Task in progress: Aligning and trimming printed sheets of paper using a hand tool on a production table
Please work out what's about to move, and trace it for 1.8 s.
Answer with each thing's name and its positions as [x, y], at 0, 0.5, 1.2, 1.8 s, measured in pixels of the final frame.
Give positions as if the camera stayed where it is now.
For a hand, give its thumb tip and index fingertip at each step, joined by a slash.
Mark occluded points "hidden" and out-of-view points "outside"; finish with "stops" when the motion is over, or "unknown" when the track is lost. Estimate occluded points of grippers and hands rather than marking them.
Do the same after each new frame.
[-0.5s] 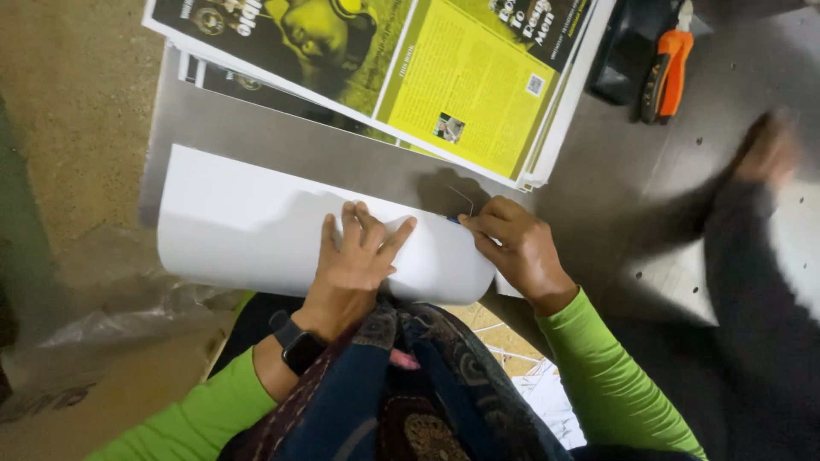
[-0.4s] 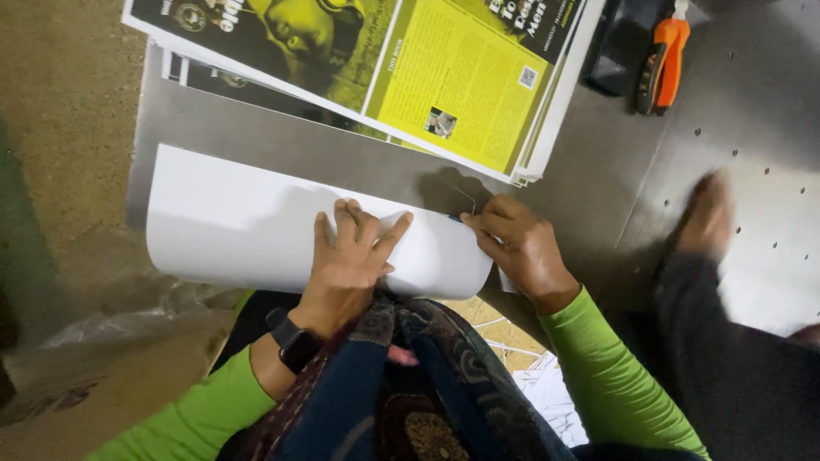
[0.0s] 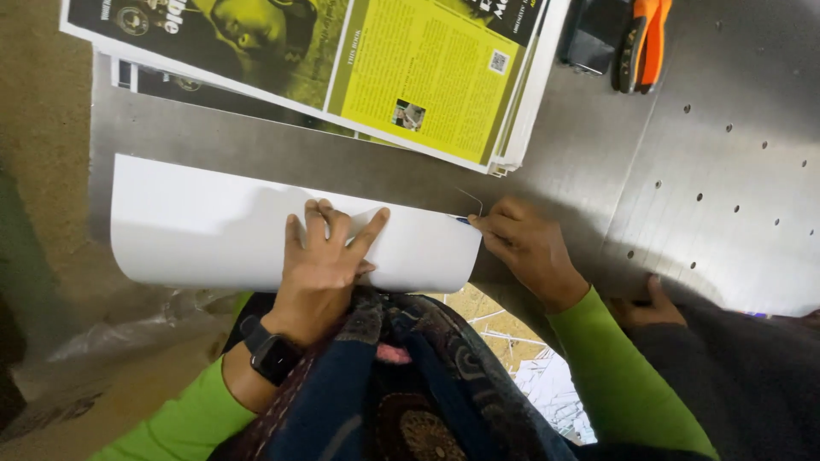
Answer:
blue craft knife: [470, 220] [476, 220] [497, 224] [469, 221]
left hand: [370, 263]/[385, 210] [373, 264]/[386, 210] [372, 263]/[387, 210] [310, 235]/[313, 201]
right hand: [480, 230]/[474, 227] [486, 224]/[477, 222] [508, 231]/[499, 229] [452, 234]/[467, 210]

